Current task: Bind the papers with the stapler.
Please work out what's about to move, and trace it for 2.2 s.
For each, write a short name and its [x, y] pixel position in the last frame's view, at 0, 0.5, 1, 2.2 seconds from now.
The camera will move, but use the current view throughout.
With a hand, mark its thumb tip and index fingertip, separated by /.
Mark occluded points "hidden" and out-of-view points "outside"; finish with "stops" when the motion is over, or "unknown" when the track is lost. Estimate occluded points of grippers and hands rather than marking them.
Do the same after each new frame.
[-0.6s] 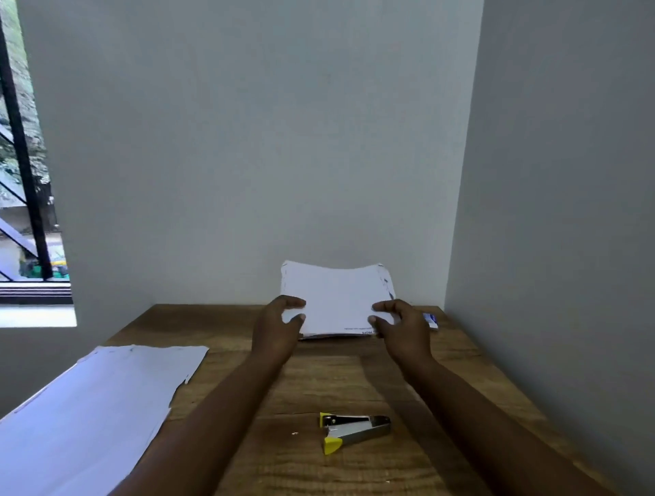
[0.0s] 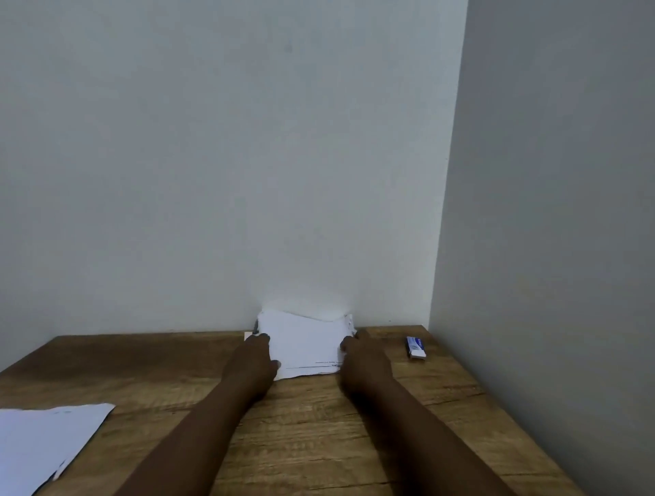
yellow and silver stapler: outside outside outside [397, 345]
left hand: [278, 353]/[270, 336] [255, 360]/[260, 354] outside [407, 375]/[423, 356]
right hand: [346, 361]/[342, 346] [336, 370]/[342, 335] outside [410, 365]/[408, 358]

